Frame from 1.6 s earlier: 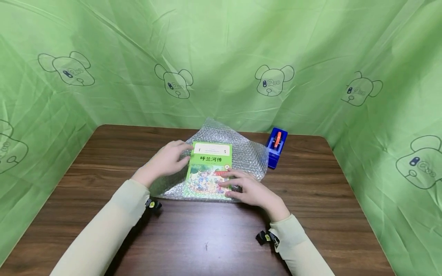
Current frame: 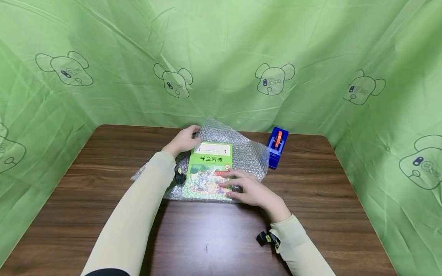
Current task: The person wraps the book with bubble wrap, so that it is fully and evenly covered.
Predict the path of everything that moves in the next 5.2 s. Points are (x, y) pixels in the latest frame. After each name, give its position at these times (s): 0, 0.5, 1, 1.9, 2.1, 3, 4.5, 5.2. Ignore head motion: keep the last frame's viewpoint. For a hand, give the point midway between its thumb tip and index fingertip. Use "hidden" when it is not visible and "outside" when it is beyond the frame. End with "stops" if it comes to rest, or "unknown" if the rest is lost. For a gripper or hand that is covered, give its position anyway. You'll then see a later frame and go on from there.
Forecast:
left hand: (199, 132) (203, 130) (208, 137) (206, 155) (206, 158) (209, 170) stops

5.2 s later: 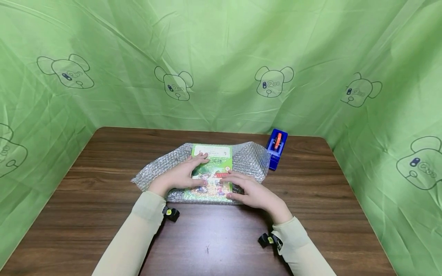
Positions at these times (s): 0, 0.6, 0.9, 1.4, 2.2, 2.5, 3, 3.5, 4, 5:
right hand: (223, 190) (240, 181) (252, 176) (266, 176) (267, 175) (262, 172) (258, 166) (250, 167) (246, 167) (240, 158)

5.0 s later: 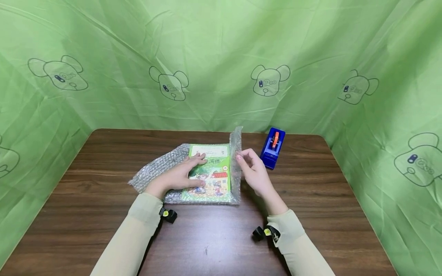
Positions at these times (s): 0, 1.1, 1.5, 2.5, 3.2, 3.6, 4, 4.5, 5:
left hand: (205, 172) (204, 174) (204, 174) (203, 174) (204, 173) (202, 172) (197, 167) (204, 170) (204, 170)
right hand: (237, 158) (212, 163) (207, 165) (212, 166) (210, 166) (210, 166) (210, 166) (210, 167) (215, 177)

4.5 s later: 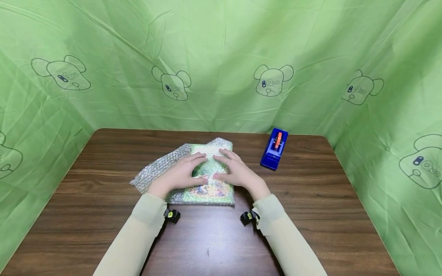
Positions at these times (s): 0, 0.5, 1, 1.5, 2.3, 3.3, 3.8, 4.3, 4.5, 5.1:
left hand: (206, 170) (206, 170) (206, 171) (206, 170) (206, 170) (198, 164) (179, 155) (154, 153) (150, 155) (147, 162)
right hand: (212, 167) (217, 177) stops

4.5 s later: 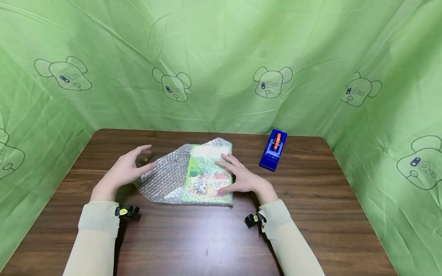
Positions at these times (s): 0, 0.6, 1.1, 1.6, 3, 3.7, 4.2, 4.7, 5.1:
clear bubble wrap sheet: (192, 174) (192, 174) (192, 174) (192, 173) (195, 173) (204, 173) (208, 172) stops
left hand: (150, 155) (147, 162) (149, 167) (149, 168) (158, 161) (184, 154) (202, 162) (208, 167) (212, 170)

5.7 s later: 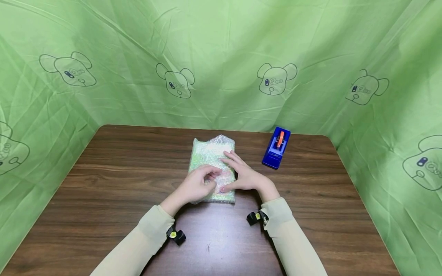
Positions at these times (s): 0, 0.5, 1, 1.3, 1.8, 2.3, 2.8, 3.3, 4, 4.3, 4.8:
left hand: (216, 178) (216, 182) (216, 183) (214, 182) (215, 182) (211, 175) stops
right hand: (219, 174) (220, 175) (219, 175) (221, 172) (222, 171) (221, 174) (221, 173) (220, 171) (219, 173) (219, 173) (229, 168)

